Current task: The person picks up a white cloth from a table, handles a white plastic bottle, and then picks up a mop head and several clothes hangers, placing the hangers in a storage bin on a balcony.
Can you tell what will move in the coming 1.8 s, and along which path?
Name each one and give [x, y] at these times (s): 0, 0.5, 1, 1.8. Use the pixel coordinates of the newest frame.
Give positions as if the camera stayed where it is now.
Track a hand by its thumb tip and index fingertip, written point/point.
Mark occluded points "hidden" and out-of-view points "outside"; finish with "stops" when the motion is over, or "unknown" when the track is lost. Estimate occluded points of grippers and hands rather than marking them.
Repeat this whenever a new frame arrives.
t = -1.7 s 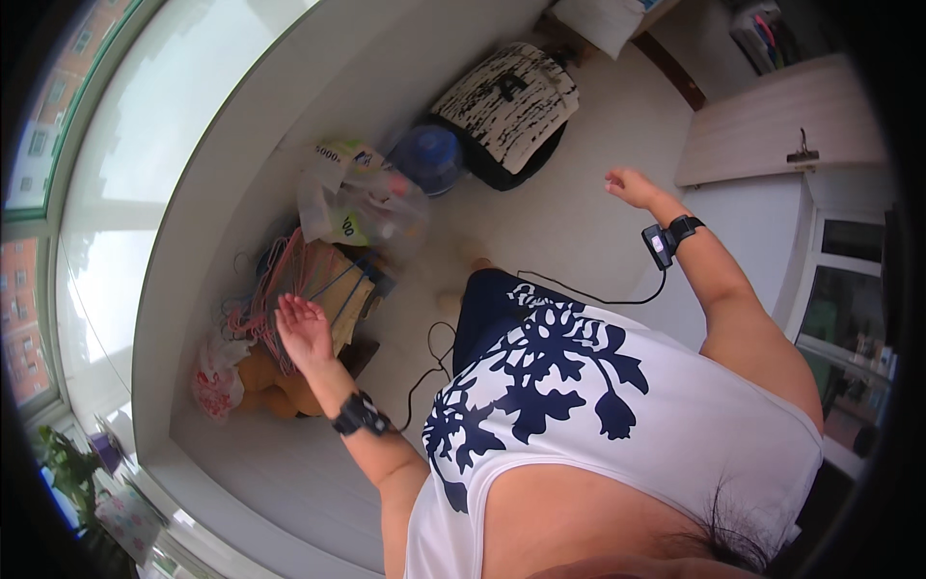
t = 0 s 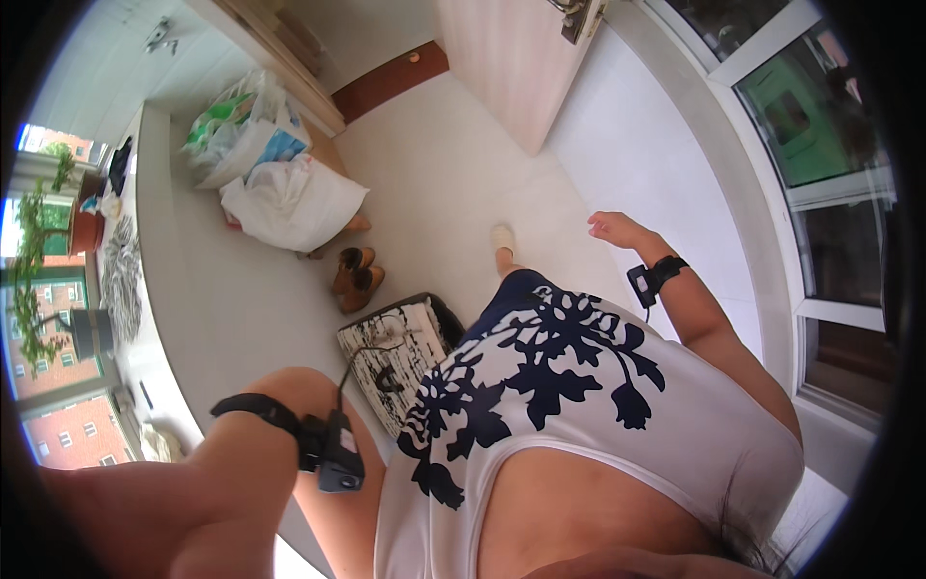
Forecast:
light wooden door with metal handle: [514, 61] [514, 61] outside outside
right hand: [592, 232]/[592, 222] [556, 113]/[552, 106] [570, 35]/[575, 20] [593, 91]/[605, 94]

